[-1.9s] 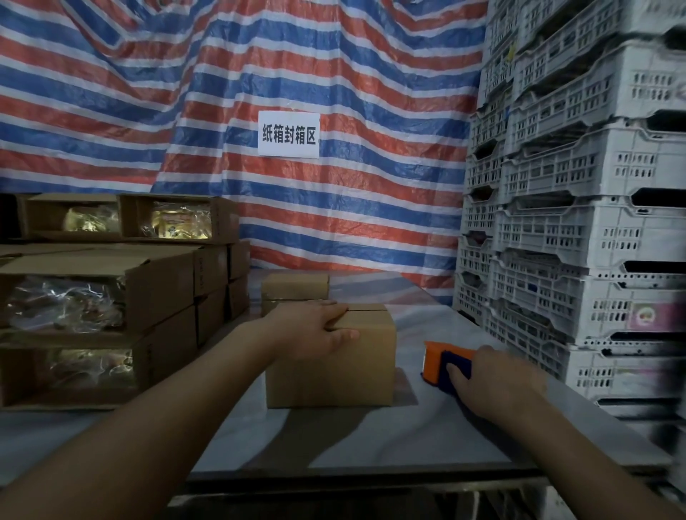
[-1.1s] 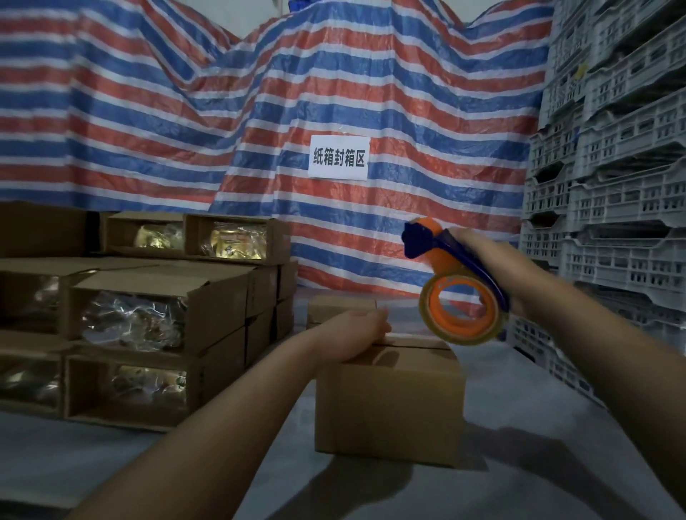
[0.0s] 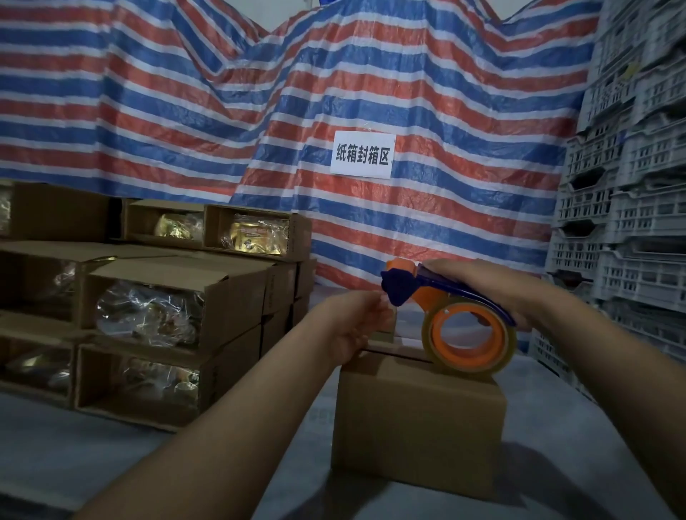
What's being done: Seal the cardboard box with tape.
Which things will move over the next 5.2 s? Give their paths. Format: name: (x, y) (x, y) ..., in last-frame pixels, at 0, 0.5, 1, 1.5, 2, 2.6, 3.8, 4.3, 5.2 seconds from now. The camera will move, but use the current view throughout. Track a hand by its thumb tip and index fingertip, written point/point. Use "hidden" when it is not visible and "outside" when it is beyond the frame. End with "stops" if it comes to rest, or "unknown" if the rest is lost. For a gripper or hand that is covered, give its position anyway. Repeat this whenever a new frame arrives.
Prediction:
orange and blue tape dispenser: (452, 318) (471, 327) (461, 330) (458, 332) (457, 333) (456, 334) (541, 348) (538, 353) (580, 401)
left hand: (384, 305)/(391, 309) (348, 309)/(357, 315) (327, 333)/(335, 344) (329, 344)/(338, 358) (340, 356)/(346, 375) (343, 331)/(350, 325) (385, 358)/(377, 338) (456, 397)/(420, 340) (515, 414)/(498, 357)
right hand: (423, 257)/(423, 290) (426, 270)/(432, 294) (404, 282)/(433, 306) (398, 288)/(425, 309) (395, 291)/(419, 311) (396, 290)/(409, 309) (468, 309)/(513, 324) (474, 309)/(524, 329) (524, 342)/(546, 364)

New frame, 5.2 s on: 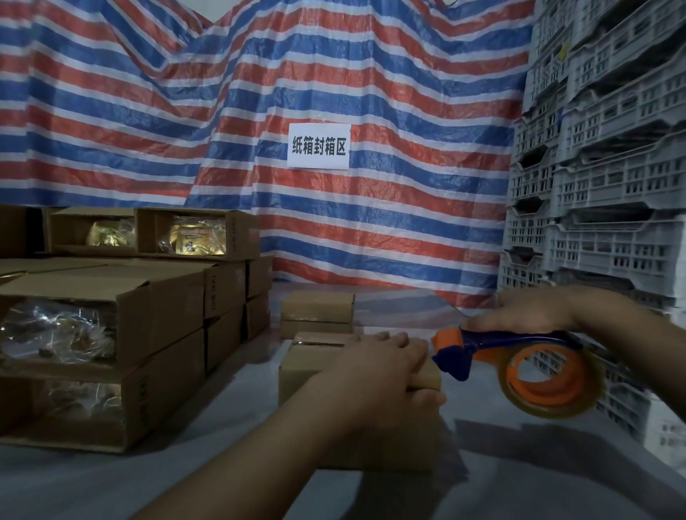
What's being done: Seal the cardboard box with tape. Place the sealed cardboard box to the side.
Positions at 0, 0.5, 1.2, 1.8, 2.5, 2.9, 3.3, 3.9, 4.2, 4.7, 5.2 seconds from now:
small closed cardboard box: (360, 402) (359, 403) (354, 406) (354, 405) (357, 404) (354, 409) (352, 403) (394, 354) (394, 348) (391, 323) (385, 318)
orange and blue tape dispenser: (523, 369) (525, 354) (509, 419) (524, 427) (524, 427) (524, 427) (524, 427) (524, 427) (524, 427) hidden hidden
left hand: (442, 390)/(431, 336) (440, 390)/(428, 340) (437, 390)/(426, 342) (436, 384)/(426, 355) (380, 303)/(376, 290) (316, 353)/(291, 326) (314, 346)/(305, 333) (350, 312)/(350, 323) (394, 324)/(387, 314) (387, 323)/(368, 300) (384, 318)/(362, 300)
right hand: (455, 319)/(479, 339) (446, 331)/(483, 327) (471, 397)/(526, 419) (396, 306)/(381, 326) (439, 324)/(399, 353) (402, 363)/(406, 341) (399, 367)/(402, 368) (420, 311)/(434, 334) (396, 352)/(403, 320) (396, 330)/(399, 308) (395, 324)/(396, 305)

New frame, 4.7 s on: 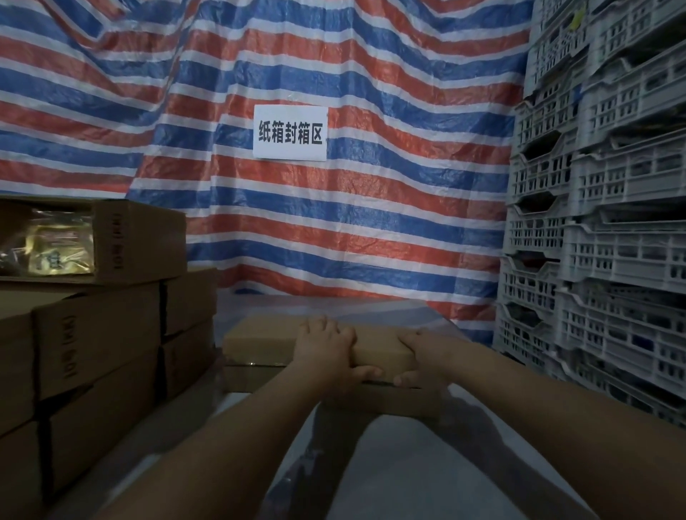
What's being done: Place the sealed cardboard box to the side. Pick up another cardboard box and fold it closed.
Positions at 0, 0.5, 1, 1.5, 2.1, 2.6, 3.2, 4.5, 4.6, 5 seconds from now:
small closed cardboard box: (384, 371) (375, 359) (371, 355) (371, 355) (371, 356) (351, 363) stops
left hand: (377, 369)/(350, 332) (372, 357)/(342, 329) (365, 352)/(341, 330) (344, 355)/(326, 320) (300, 375)/(301, 339) (215, 278)/(215, 261) unknown
right hand: (391, 380)/(394, 343) (389, 366)/(388, 336) (382, 362)/(384, 328) (383, 346)/(388, 302) (394, 353)/(391, 332) (298, 300)/(317, 291) unknown

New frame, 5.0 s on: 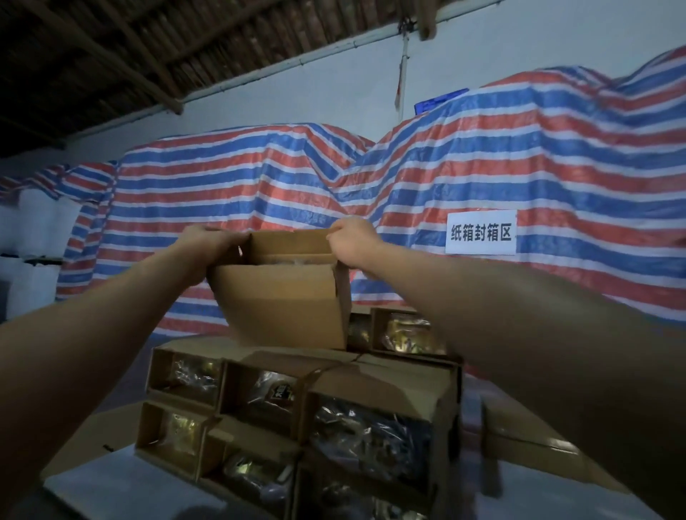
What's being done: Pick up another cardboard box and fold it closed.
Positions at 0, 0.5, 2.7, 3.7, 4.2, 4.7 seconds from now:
cardboard box with gold packets inside: (284, 289) (478, 299) outside outside outside outside
left hand: (250, 232)/(245, 241) (487, 231)/(501, 242) (624, 473)/outside (649, 506)/(666, 499) (658, 503)/(676, 505) (607, 445)/outside
right hand: (335, 237)/(325, 245) (647, 228)/(635, 243) outside outside unknown

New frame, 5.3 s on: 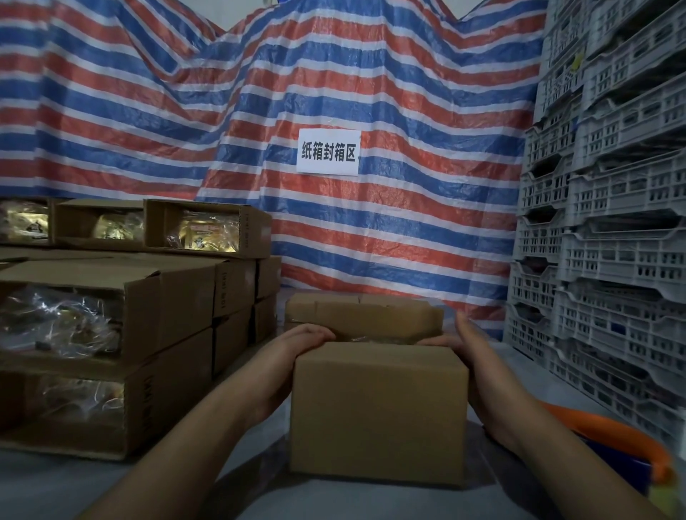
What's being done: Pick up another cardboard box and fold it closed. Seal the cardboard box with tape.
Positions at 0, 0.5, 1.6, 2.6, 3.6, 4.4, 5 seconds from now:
orange and blue tape dispenser: (602, 452) (602, 452) (602, 452) (589, 462) (530, 294) (429, 294) (426, 294)
left hand: (326, 333)/(342, 339) (324, 335)/(316, 303) (349, 320)/(355, 312) (426, 385)/(402, 343) (416, 332)/(408, 339) (340, 261)/(367, 287) (356, 267)/(360, 278)
right hand: (455, 312)/(412, 351) (425, 347)/(426, 324) (429, 340)/(407, 339) (509, 393)/(545, 403) (513, 237)/(510, 288) (411, 239)/(416, 284) (408, 240)/(413, 285)

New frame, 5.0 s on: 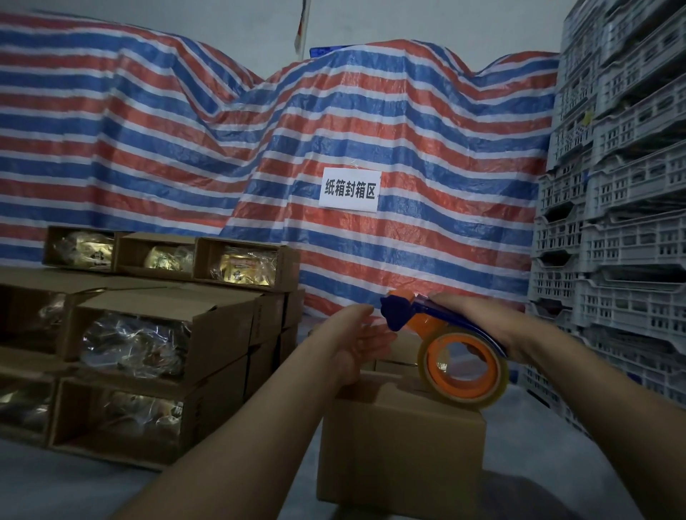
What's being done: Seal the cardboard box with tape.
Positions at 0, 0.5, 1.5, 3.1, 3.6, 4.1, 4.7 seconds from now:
orange and blue tape dispenser: (448, 347) (445, 347) (419, 361) (411, 363) (411, 362) (411, 359) (470, 369)
left hand: (383, 311)/(385, 320) (378, 332)/(373, 328) (314, 361)/(309, 378) (300, 388)/(299, 378) (353, 381)/(359, 384) (355, 383)/(349, 380) (360, 375)/(350, 391)
right hand: (429, 290)/(432, 330) (423, 291)/(425, 328) (374, 314)/(390, 336) (369, 330)/(366, 335) (367, 328)/(369, 336) (365, 322)/(387, 340) (410, 335)/(440, 357)

